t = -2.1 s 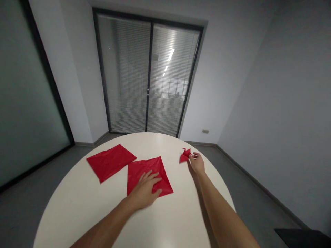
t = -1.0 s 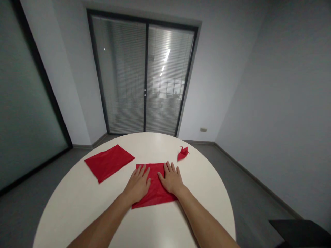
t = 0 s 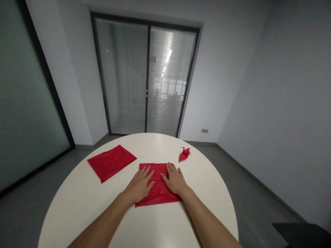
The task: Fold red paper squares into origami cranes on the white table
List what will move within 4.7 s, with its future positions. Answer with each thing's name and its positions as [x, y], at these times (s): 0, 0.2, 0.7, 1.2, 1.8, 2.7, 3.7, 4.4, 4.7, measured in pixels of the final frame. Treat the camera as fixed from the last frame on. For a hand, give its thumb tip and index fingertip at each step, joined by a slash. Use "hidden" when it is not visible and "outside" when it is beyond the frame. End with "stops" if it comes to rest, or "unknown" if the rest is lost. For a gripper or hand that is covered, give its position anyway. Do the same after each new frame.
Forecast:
red origami paper sheet: [157, 184] [157, 184] [156, 184] [157, 183] [153, 182] [154, 180] [155, 175] [156, 172] [156, 171]
left hand: [154, 182]/[154, 171] [153, 181]/[153, 170] [146, 176]/[146, 167] [150, 180]/[150, 170] [151, 180]/[153, 171] [151, 179]/[150, 170] [151, 196]/[156, 179] [146, 187]/[151, 181] [146, 180]/[147, 180]
right hand: [162, 173]/[167, 164] [163, 172]/[164, 163] [158, 176]/[163, 165] [163, 173]/[167, 163] [155, 182]/[155, 169] [159, 181]/[159, 170] [160, 193]/[161, 171] [164, 184]/[162, 176] [167, 176]/[166, 177]

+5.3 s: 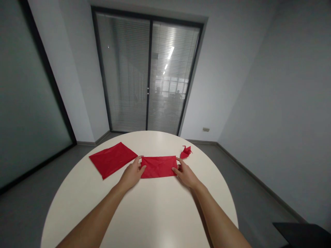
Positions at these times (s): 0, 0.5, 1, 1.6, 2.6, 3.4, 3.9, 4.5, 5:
red origami paper sheet: [159, 167] [161, 171] [162, 172] [160, 174] [161, 172] [158, 169] stops
left hand: [145, 165]/[143, 157] [156, 176]/[157, 165] [159, 177]/[157, 164] [150, 175]/[155, 166] [158, 178]/[160, 171] [159, 180]/[160, 174] [159, 178]/[161, 176] [160, 180]/[161, 178] [162, 182]/[162, 179]
right hand: [172, 167]/[173, 159] [174, 165]/[175, 155] [164, 173]/[166, 162] [162, 176]/[163, 164] [169, 171]/[166, 168] [168, 190]/[165, 171] [169, 190]/[165, 175] [169, 192]/[166, 176] [166, 187]/[165, 176]

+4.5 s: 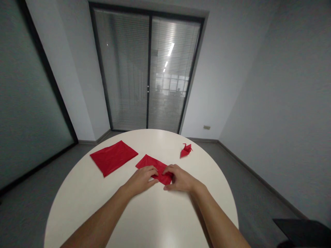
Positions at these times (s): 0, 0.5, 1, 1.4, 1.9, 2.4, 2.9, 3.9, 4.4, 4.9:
red origami paper sheet: [156, 169] [157, 168] [158, 167] [158, 169] [160, 168] [160, 170] [156, 169] [159, 176] [155, 172] [160, 174]
left hand: [158, 179]/[159, 177] [159, 181]/[160, 178] [156, 173]/[158, 176] [154, 176]/[154, 176] [156, 171]/[156, 169] [154, 174]/[159, 161] [153, 178]/[157, 166] [157, 181]/[157, 168] [151, 177]/[150, 166] [156, 179]/[159, 171]
right hand: [166, 190]/[164, 176] [164, 186]/[163, 175] [166, 181]/[164, 172] [166, 178]/[165, 175] [165, 172]/[162, 167] [164, 171]/[164, 159] [153, 176]/[153, 165] [161, 173]/[164, 163] [154, 177]/[155, 167] [161, 178]/[162, 164]

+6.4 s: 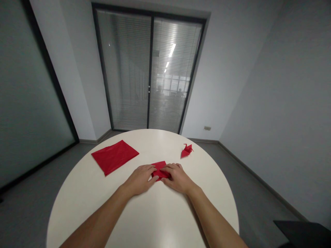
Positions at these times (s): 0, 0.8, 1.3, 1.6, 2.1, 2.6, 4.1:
red origami paper sheet: [160, 171] [163, 168] [162, 169] [161, 170] [159, 172] [159, 175] [159, 178]
left hand: [158, 177]/[159, 171] [147, 173]/[151, 160] [159, 178]/[161, 172] [159, 180]/[161, 171] [152, 170]/[148, 151] [154, 176]/[158, 173] [154, 173]/[159, 172]
right hand: [163, 179]/[160, 172] [170, 166]/[172, 162] [172, 163]/[175, 158] [170, 165]/[173, 156] [163, 173]/[162, 160] [164, 177]/[160, 175] [157, 181]/[159, 167]

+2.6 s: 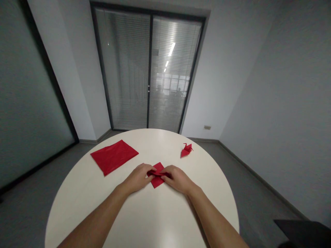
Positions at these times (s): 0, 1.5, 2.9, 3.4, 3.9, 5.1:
red origami paper sheet: [158, 175] [158, 178] [159, 175] [158, 174] [159, 167] [160, 178]
left hand: [153, 176]/[157, 173] [152, 173]/[158, 172] [158, 184]/[160, 169] [156, 184]/[159, 170] [152, 168]/[154, 169] [151, 174]/[160, 175]
right hand: [163, 177]/[159, 175] [156, 181]/[158, 166] [172, 174]/[163, 168] [169, 172]/[165, 169] [170, 167]/[167, 167] [171, 172]/[165, 172]

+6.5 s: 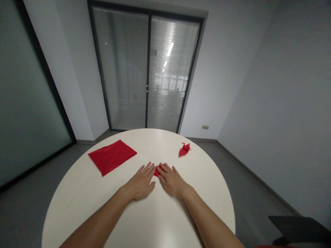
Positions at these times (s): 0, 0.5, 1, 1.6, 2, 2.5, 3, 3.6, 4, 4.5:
red origami paper sheet: [157, 171] [159, 171] [159, 170] [157, 169] [158, 172] [157, 173] [159, 166] [160, 167] [158, 164] [157, 163]
left hand: [155, 182]/[156, 168] [158, 181]/[158, 170] [160, 183]/[161, 171] [156, 182]/[160, 169] [158, 175]/[160, 173] [153, 174]/[157, 169] [152, 164]/[154, 164] [154, 164]/[155, 163] [152, 161]/[153, 161] [153, 163]/[153, 156]
right hand: [159, 176]/[156, 167] [160, 173]/[158, 166] [159, 174]/[161, 163] [157, 177]/[158, 165] [162, 172]/[160, 166] [163, 176]/[162, 171] [162, 170]/[164, 164] [161, 167]/[162, 166] [166, 160]/[164, 153] [163, 164]/[162, 152]

